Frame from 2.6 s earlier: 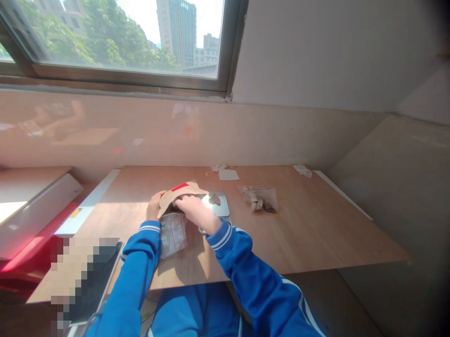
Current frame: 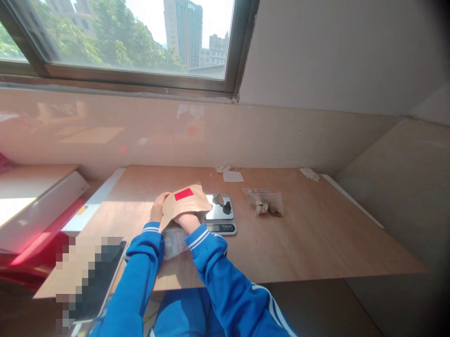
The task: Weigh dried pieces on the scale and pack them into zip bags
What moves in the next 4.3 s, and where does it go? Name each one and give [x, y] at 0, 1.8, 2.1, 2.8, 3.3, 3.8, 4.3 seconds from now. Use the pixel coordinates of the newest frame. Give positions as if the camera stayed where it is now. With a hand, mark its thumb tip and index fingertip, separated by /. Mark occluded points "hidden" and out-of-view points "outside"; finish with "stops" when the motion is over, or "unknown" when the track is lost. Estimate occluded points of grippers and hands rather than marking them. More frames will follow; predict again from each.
kraft paper pouch with red label: [183, 203] [184, 197] [184, 196] stops

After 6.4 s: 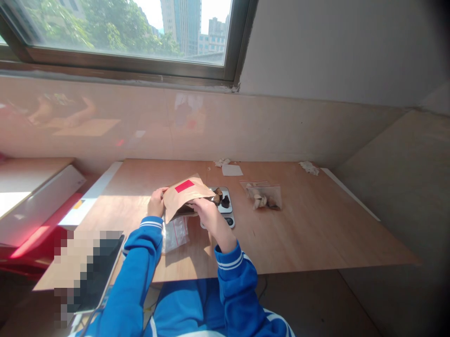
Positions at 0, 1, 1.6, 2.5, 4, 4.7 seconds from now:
kraft paper pouch with red label: [186, 196] [179, 175] [179, 172] [176, 169] stops
small dark dried piece: [225, 201] [225, 201] [225, 201] [225, 201] [226, 197] [243, 207]
left hand: [166, 195]/[169, 190] [169, 194]/[167, 193] [169, 193]/[167, 194] [167, 205]/[169, 204] [179, 221]/[178, 228] [179, 222]/[178, 228]

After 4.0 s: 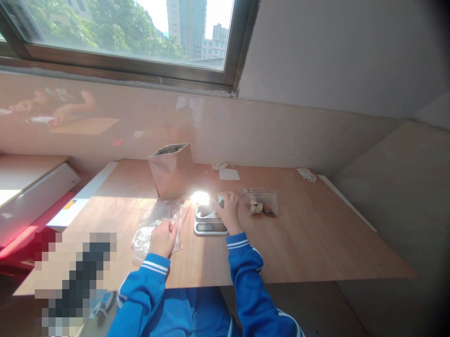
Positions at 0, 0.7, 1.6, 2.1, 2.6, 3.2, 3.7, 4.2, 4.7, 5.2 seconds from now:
small dark dried piece: [221, 202] [238, 213] [240, 221] hidden hidden hidden [237, 219] [237, 219] [229, 201] [220, 195]
curled brown dried piece: [213, 199] [213, 199] [213, 199] [213, 199] [216, 198] [215, 198] [217, 195] [242, 211] hidden hidden
right hand: [217, 201]/[218, 197] [242, 210]/[242, 207] [244, 217]/[245, 214] [225, 195]/[217, 192] [224, 194]/[217, 191] [213, 201]/[211, 198] [214, 193]/[210, 189] [238, 213]/[240, 205] [232, 201]/[231, 195] [233, 203]/[228, 199]

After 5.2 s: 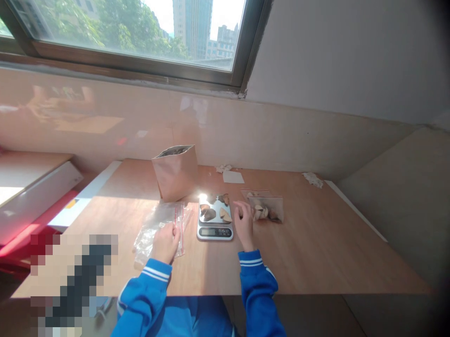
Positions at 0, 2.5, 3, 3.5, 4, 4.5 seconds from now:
kraft paper pouch with red label: [176, 172] [188, 204] [186, 207] [186, 204] [186, 200] [185, 190]
left hand: [176, 229]/[173, 237] [166, 202]/[170, 195] [168, 204]/[171, 195] [168, 203]/[171, 195] [169, 203]/[171, 194] [170, 199]/[169, 193]

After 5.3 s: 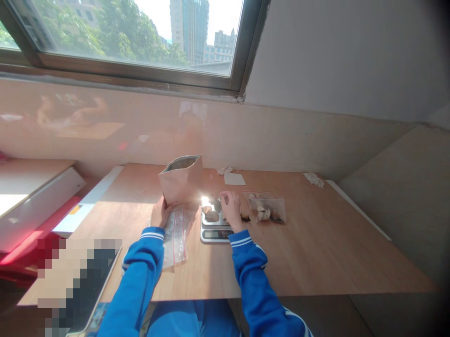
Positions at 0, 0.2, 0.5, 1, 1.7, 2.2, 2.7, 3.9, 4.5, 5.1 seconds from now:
clear zip bag with red seal: [174, 239] [174, 239] [174, 239] [174, 239] [174, 239] [174, 239] [203, 241] [208, 227] [204, 226] [205, 230]
left hand: [173, 202]/[171, 196] [173, 202]/[171, 197] [175, 202]/[171, 196] [175, 202]/[167, 192] [162, 202]/[157, 196] [177, 238]/[171, 244] [189, 231]/[187, 239] [195, 211]/[195, 218] [193, 211]/[191, 221] [192, 212]/[192, 221]
right hand: [224, 198]/[220, 197] [228, 202]/[223, 200] [216, 212]/[212, 206] [243, 223]/[236, 219] [254, 234]/[247, 228] [252, 235]/[245, 230] [211, 228]/[209, 241] [217, 212]/[214, 206] [215, 220]/[208, 217] [215, 206]/[208, 200]

